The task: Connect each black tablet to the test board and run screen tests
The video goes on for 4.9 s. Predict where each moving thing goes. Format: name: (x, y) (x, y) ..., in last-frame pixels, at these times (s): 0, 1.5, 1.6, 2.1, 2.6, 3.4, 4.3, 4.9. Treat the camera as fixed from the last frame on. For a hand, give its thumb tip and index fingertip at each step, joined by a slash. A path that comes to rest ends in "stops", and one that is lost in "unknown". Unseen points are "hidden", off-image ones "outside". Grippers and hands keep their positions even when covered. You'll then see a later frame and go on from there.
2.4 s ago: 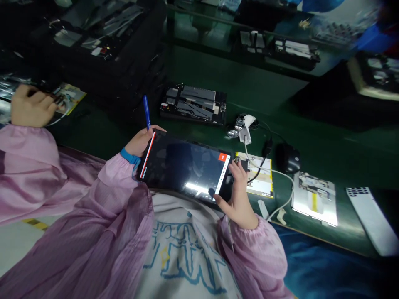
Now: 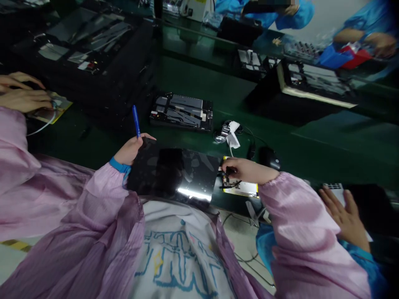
black tablet: (174, 174) (172, 173) (173, 175) (178, 172) (171, 173) (171, 172) (171, 170) (163, 175)
blue pen: (136, 121) (134, 124) (130, 124) (116, 212) (146, 200) (175, 189) (163, 186) (114, 150)
left hand: (144, 137)/(154, 141) (153, 144)/(153, 139) (150, 146)/(150, 141) (120, 187)/(134, 177) unknown
right hand: (230, 176)/(224, 175) (232, 178)/(229, 178) (231, 180)/(231, 176) (225, 184)/(214, 176) (192, 177)/(193, 163) (211, 184)/(205, 188) (192, 191)/(188, 190) unknown

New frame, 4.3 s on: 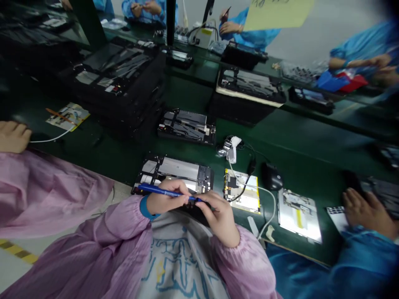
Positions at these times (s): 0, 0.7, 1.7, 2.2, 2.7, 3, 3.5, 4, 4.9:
black tablet: (175, 179) (168, 183) (168, 183) (168, 183) (164, 185) (170, 179) (250, 147) (244, 136) (222, 97)
black tablet: (251, 86) hidden (215, 76) (197, 100) (182, 114) (182, 114) (182, 114) (182, 114) (184, 132)
blue pen: (168, 194) (126, 157) (132, 162) (130, 164) (107, 178) (128, 185) (130, 180) (135, 174) (127, 176)
left hand: (190, 198)/(187, 199) (137, 155)/(138, 164) (136, 161)/(141, 167) (136, 163)/(142, 167) (127, 167)/(135, 166) (139, 173)/(135, 174) (146, 167)/(148, 170) (152, 162)/(153, 168) (138, 160)/(141, 163)

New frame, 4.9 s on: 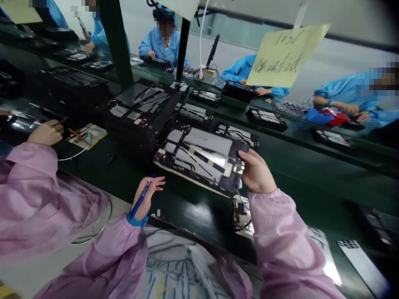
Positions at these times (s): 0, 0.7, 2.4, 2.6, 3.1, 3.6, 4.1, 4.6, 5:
black tablet: (200, 158) (186, 202) (204, 217) (203, 214) (200, 208) (197, 211) (186, 195) (183, 198) (188, 195)
blue pen: (142, 197) (146, 199) (143, 251) (140, 229) (136, 194) (137, 190) (137, 178) (145, 173) (162, 177)
left hand: (155, 181)/(156, 184) (160, 188)/(154, 189) (143, 217)/(144, 218) unknown
right hand: (235, 152)/(236, 149) (202, 211)/(211, 193) (264, 197)/(222, 198) unknown

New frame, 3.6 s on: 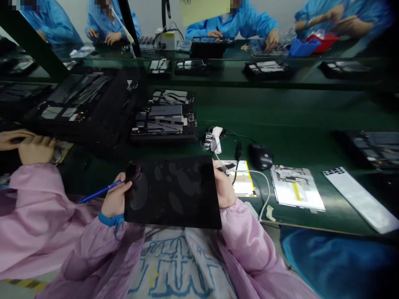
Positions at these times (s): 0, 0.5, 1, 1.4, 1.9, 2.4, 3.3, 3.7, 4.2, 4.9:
black tablet: (172, 192) (164, 180) (162, 184) (167, 179) stops
blue pen: (101, 192) (101, 180) (109, 173) (128, 172) (221, 181) (218, 180) (217, 179) (218, 177) (224, 196) (214, 180)
left hand: (134, 183)/(122, 180) (130, 176)/(121, 173) (135, 172)/(125, 171) (140, 169)/(129, 167) (221, 175)/(223, 176) (215, 172)/(218, 173) (218, 173)/(218, 174) (218, 170)/(218, 170) (230, 191)/(226, 189) (217, 173)/(216, 176)
right hand: (208, 165)/(208, 163) (219, 167)/(219, 167) (223, 176)/(226, 180) (232, 177)/(235, 179) (228, 182)/(226, 184) (225, 183)/(222, 175) (225, 183)/(220, 173) (232, 181)/(223, 172) (247, 178)/(239, 174) (232, 183)/(227, 177)

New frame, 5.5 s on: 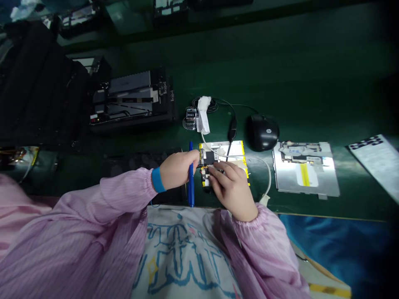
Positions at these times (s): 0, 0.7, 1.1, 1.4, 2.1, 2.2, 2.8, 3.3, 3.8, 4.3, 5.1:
black tablet: (143, 172) (143, 172) (143, 172) (143, 172) (136, 184) (136, 182) (145, 182) (145, 184) (144, 184) (143, 185) (138, 189)
blue pen: (191, 174) (193, 175) (184, 173) (104, 166) (81, 173) (79, 171) (88, 172) (90, 173) (94, 174) (93, 175) (83, 178)
left hand: (194, 166)/(193, 169) (195, 167)/(194, 169) (194, 165)/(183, 166) (115, 158)/(104, 160) (94, 162)/(89, 166) (93, 159)/(90, 164) (98, 160)/(97, 163) (99, 161)/(95, 165) (99, 161)/(97, 165) (97, 161)/(96, 165) (82, 164)/(92, 165)
right hand: (211, 178)/(207, 168) (210, 178)/(206, 168) (210, 177)/(204, 167) (212, 178)/(209, 166) (206, 165)/(211, 154) (206, 165)/(211, 154) (191, 176)/(200, 159) (141, 206)/(137, 181) (132, 212)/(119, 203) (124, 205)/(118, 186) (106, 191)/(106, 195)

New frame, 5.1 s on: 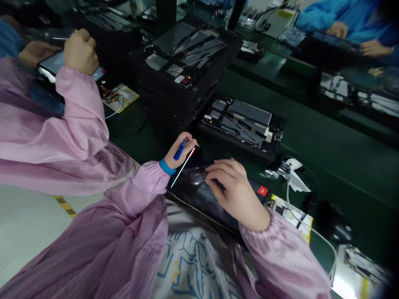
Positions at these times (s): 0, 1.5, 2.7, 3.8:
left hand: (198, 140)/(191, 143) (196, 151)/(192, 141) stops
right hand: (210, 179)/(206, 181) (235, 254)/(252, 228) outside (216, 256)/(215, 228)

